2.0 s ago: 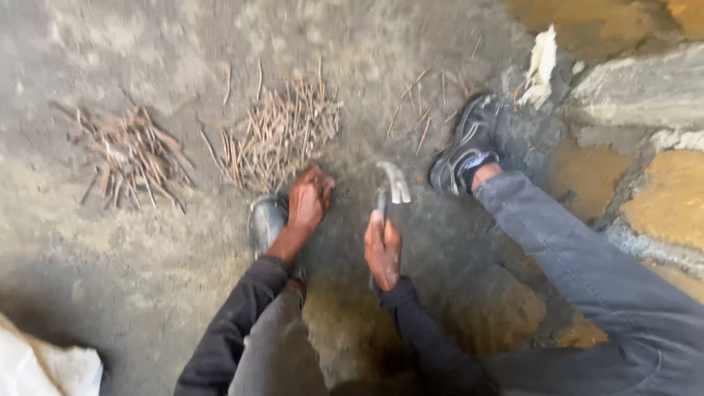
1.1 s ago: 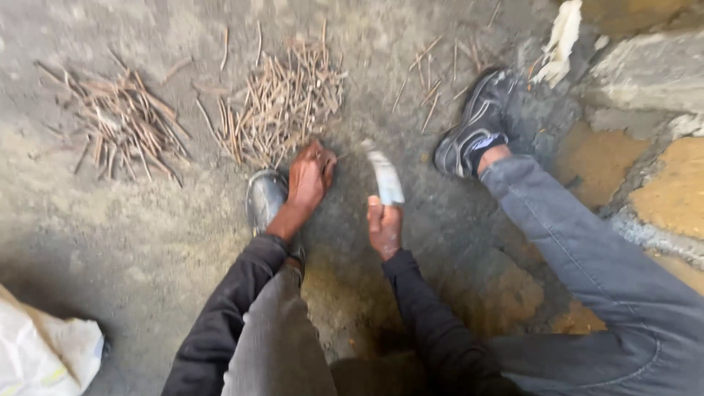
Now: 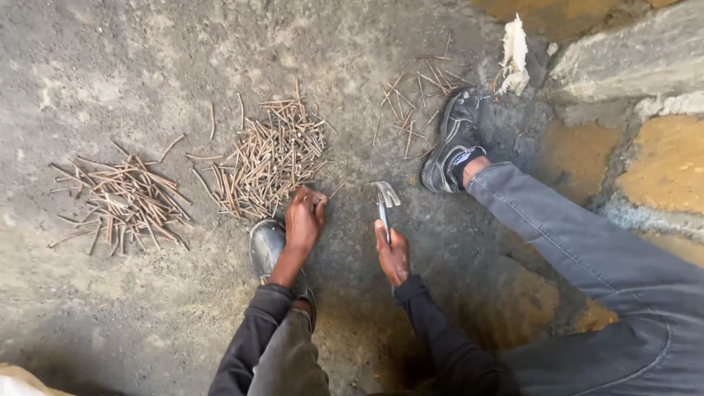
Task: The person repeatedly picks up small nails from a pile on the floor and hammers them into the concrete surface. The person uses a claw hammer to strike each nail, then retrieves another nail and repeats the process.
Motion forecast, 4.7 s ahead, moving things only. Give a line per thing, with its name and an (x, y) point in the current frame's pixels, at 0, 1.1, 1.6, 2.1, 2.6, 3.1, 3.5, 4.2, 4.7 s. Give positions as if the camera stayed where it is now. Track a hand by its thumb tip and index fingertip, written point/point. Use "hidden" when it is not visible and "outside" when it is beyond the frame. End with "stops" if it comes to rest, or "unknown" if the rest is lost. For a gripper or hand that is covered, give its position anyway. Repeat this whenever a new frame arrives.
steel claw hammer: (384, 215) hidden (380, 231) (391, 229) stops
thin rusty nail: hidden hidden hidden hidden hidden (333, 200) (354, 178) (346, 184) (345, 186)
left hand: (327, 200)/(323, 201) (493, 267)/(491, 263) (315, 198)/(317, 199) (303, 148)/(303, 151) (305, 161)/(297, 159) (334, 185)/(338, 186) (347, 178)/(343, 173) (343, 192)/(338, 196) (334, 194)/(333, 194)

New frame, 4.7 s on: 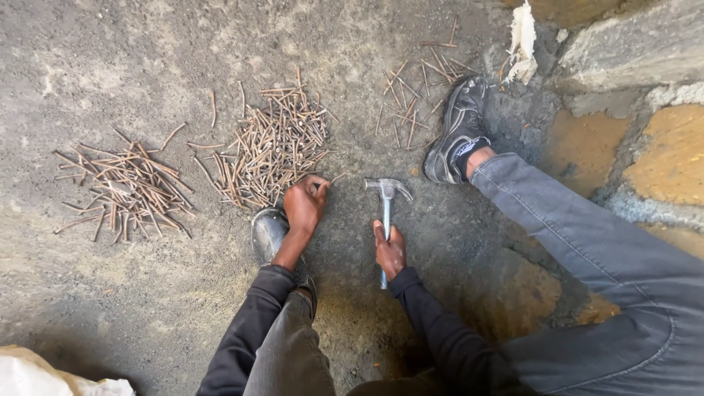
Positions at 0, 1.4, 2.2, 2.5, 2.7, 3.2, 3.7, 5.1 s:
steel claw hammer: (386, 217) (361, 212) (382, 208) (363, 211) (367, 213) (376, 211) (375, 212) (522, 315)
thin rusty nail: (338, 177) (336, 182) (336, 188) (336, 185) (337, 186) (369, 172) (389, 155) (389, 155)
left hand: (324, 185)/(324, 185) (325, 193)/(325, 192) (326, 195)/(322, 193) (325, 195)/(326, 194) (326, 194)/(326, 192) (340, 177)/(343, 171) (288, 150)/(290, 150) (444, 235)/(438, 230)
right hand: (376, 222)/(375, 238) (360, 222)/(365, 238) (380, 217)/(379, 235) (360, 221)/(364, 237) (363, 222)/(364, 240) (373, 217)/(371, 234) (371, 220)/(370, 238) (411, 241)/(402, 234)

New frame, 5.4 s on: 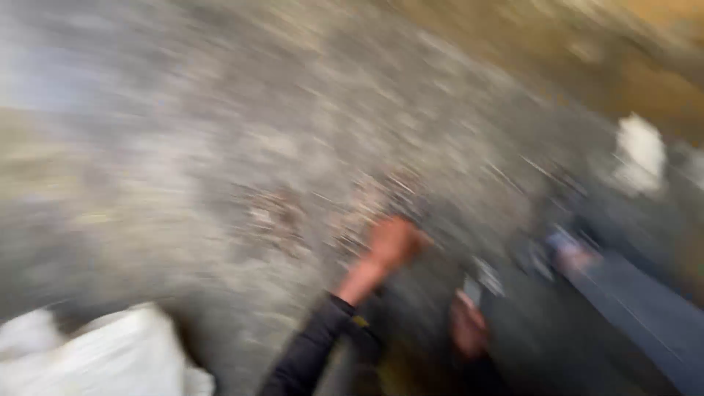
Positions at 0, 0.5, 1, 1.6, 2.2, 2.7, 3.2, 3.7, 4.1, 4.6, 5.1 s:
steel claw hammer: (474, 291) (405, 242) (404, 242) (406, 242) (385, 223) (380, 235) (395, 223) (399, 220) (388, 229) (389, 216) (380, 237)
thin rusty nail: hidden (362, 199) (361, 208) (357, 206) (356, 208) (356, 213) (357, 206) (359, 212) stops
left hand: (424, 259)/(412, 256) (354, 215)/(348, 215) (351, 218)/(351, 218) (350, 214)/(346, 213) (352, 216)/(345, 219) stops
right hand: (438, 277)/(428, 269) (398, 250)/(393, 261) (398, 249)/(393, 265) (399, 249)/(394, 266) (385, 238)/(384, 255) (375, 244)/(384, 261) (386, 236)/(395, 255) (396, 233)/(394, 254) (385, 242)/(393, 260) (391, 230)/(391, 250) (384, 243)/(390, 260)

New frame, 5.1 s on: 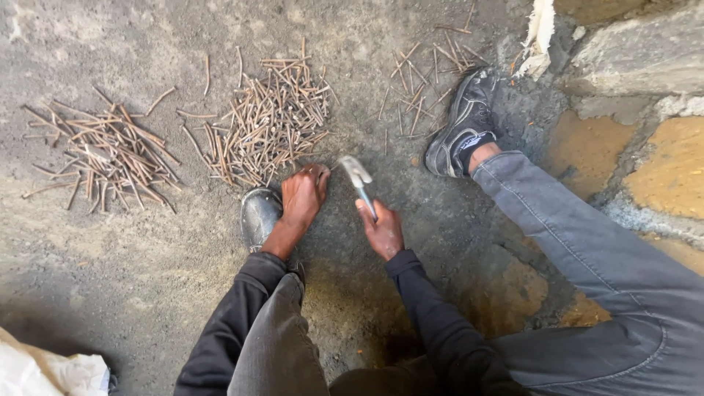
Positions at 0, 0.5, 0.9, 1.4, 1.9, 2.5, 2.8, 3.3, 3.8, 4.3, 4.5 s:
steel claw hammer: (363, 195) (383, 186) (383, 178) (377, 176) (376, 175) (383, 183) (366, 188) (381, 165) (384, 170) (380, 171) (375, 173)
right hand: (367, 202)/(371, 219) (376, 191)/(375, 215) (376, 193)/(372, 212) (374, 187)/(369, 205) (371, 190)/(370, 206) (376, 192)/(375, 213) (365, 201)/(372, 222) (380, 182)/(376, 206) (382, 186)/(379, 207) (381, 187)/(378, 209) (377, 189)/(374, 210)

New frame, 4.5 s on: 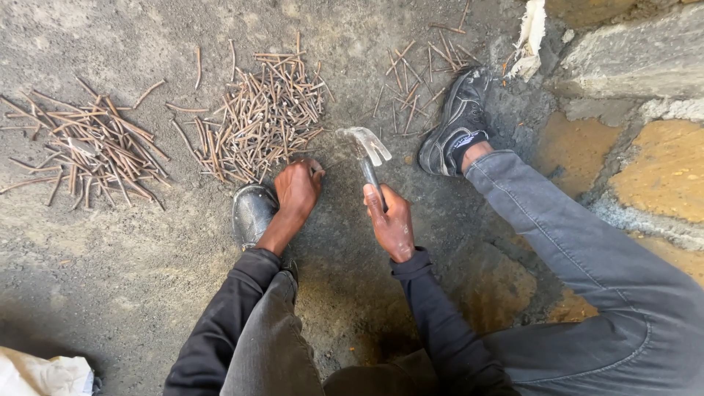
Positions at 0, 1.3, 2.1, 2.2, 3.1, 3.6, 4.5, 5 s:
steel claw hammer: (368, 171) (357, 219) (355, 215) (353, 216) (354, 215) (353, 215) (365, 204) (362, 215)
thin rusty nail: (331, 165) hidden (278, 156) (272, 158) hidden hidden (322, 155) (318, 155)
left hand: (323, 175)/(319, 173) (345, 175)/(336, 155) (288, 155)/(284, 158) (278, 152)/(274, 162) (295, 161)/(284, 168) (343, 151)/(326, 140) (549, 307)/(571, 298) (331, 130)/(327, 122)
right hand: (371, 187)/(368, 208) (355, 228)/(358, 243) (349, 228)/(356, 241) (349, 228)/(356, 240) (347, 227)/(356, 240) (345, 227)/(354, 240) (352, 200)/(355, 196) (329, 158)/(333, 149)

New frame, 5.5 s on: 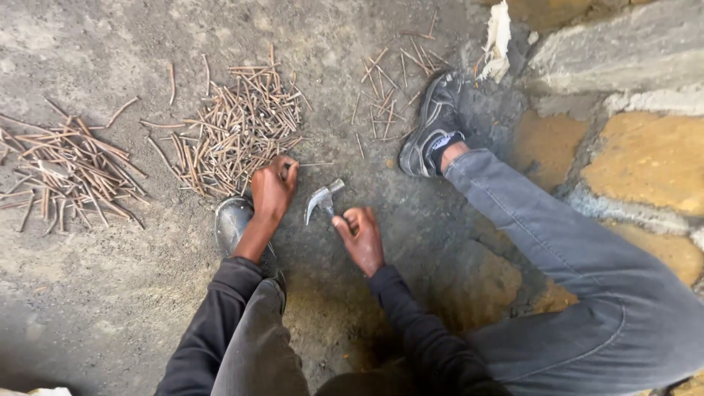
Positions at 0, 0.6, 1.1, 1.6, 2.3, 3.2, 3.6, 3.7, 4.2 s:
steel claw hammer: (334, 218) (345, 221) (349, 193) (345, 190) (354, 196) (364, 181) (360, 196) (364, 200) (363, 202)
left hand: (311, 159)/(305, 159) (310, 176)/(299, 180) (309, 177)/(301, 180) (309, 176)/(300, 180) (305, 174)/(300, 177) (307, 177)/(300, 178) (304, 179)/(295, 182) (302, 181)/(294, 182) (346, 141)/(335, 130)
right hand: (338, 230)/(344, 221) (349, 233)/(356, 225) (352, 198)/(351, 203) (342, 193)/(351, 201) (344, 202)/(347, 202) (356, 191)/(351, 196) (353, 198)/(355, 212) (359, 201)/(359, 211) (360, 196)/(359, 214)

